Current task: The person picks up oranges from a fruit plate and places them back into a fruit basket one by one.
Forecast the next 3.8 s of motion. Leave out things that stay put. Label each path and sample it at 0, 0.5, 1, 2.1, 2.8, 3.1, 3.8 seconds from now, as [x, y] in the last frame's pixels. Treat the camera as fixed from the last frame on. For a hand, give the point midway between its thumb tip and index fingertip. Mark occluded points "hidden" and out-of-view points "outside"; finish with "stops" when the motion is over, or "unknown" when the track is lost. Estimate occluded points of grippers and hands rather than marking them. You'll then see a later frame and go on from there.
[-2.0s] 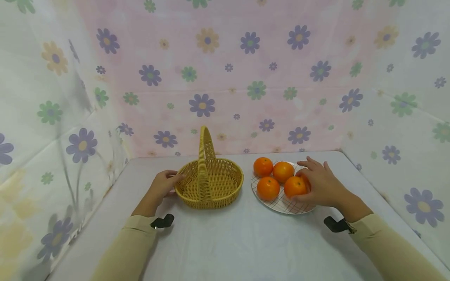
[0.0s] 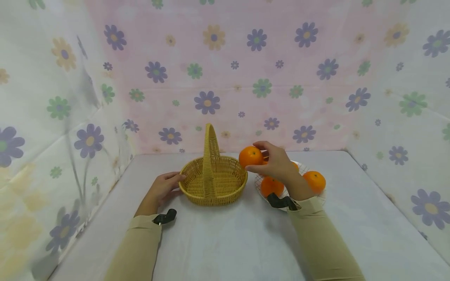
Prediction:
orange: [251, 158] [237, 168] [228, 177] [222, 183] stops
right hand: [244, 156] [231, 166] [221, 176] [215, 184] stops

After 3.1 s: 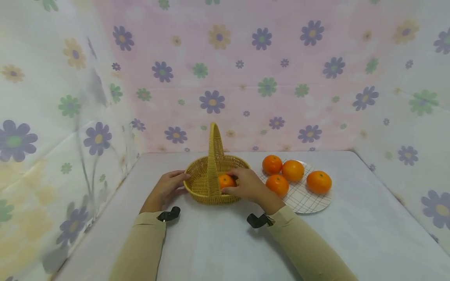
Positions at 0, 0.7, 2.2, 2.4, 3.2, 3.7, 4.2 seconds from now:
right hand: [219, 183] [220, 183] [241, 182] [248, 181] [266, 178] [269, 181] [269, 183]

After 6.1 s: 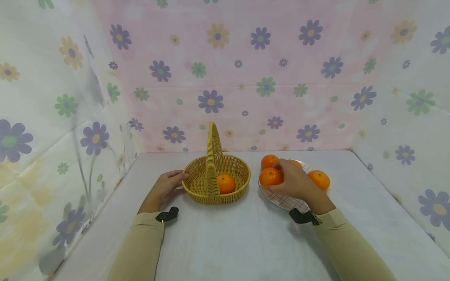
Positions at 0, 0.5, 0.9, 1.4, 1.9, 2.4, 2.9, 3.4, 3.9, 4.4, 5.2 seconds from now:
orange: [225, 184] [225, 184] [225, 184] [225, 184] [225, 184] [225, 184] [223, 184] [215, 184] [210, 184] [203, 184] [203, 185]
orange: [271, 178] [267, 172] [258, 167] [251, 169] [245, 170] [241, 170] [238, 172] [236, 175] [233, 178] [231, 181] [228, 184]
right hand: [266, 179] [261, 172] [252, 166] [245, 169] [239, 169] [235, 169] [233, 171] [231, 175] [228, 178] [227, 179] [225, 182]

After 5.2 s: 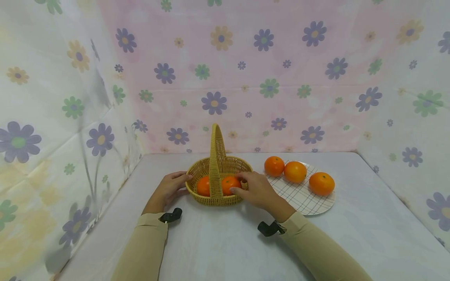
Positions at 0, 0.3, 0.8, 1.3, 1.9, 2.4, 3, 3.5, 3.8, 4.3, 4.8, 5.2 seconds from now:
right hand: [228, 183] [228, 184] [228, 184] [229, 183] [232, 180] [238, 174] [252, 164] [260, 163] [261, 164] [263, 169] stops

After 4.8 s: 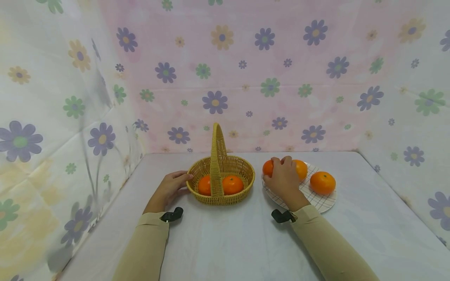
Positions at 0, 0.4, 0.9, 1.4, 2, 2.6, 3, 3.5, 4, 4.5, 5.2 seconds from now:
orange: [271, 169] [270, 171] [268, 172] [265, 169] [258, 163] [252, 164] [252, 163] [247, 165] [245, 168] [244, 170] [244, 171]
right hand: [264, 168] [263, 170] [259, 169] [259, 167] [251, 161] [245, 163] [246, 163] [242, 166] [239, 168] [238, 169] [236, 171]

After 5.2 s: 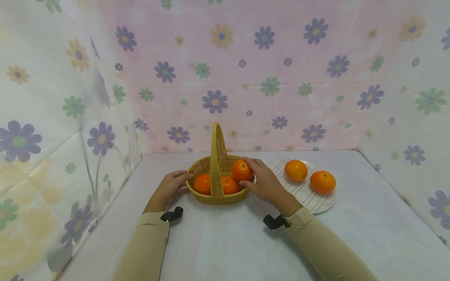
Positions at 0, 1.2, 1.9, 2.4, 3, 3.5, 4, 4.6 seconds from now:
orange: [203, 184] [200, 182] [200, 179] [201, 177] [202, 174] [210, 169] [225, 168] [227, 169]
orange: [228, 186] [223, 186] [219, 187] [217, 187] [212, 187] [205, 185] stops
orange: [243, 171] [241, 175] [239, 178] [239, 180] [235, 184] [230, 185] stops
right hand: [236, 170] [235, 174] [235, 176] [234, 177] [234, 180] [234, 183] stops

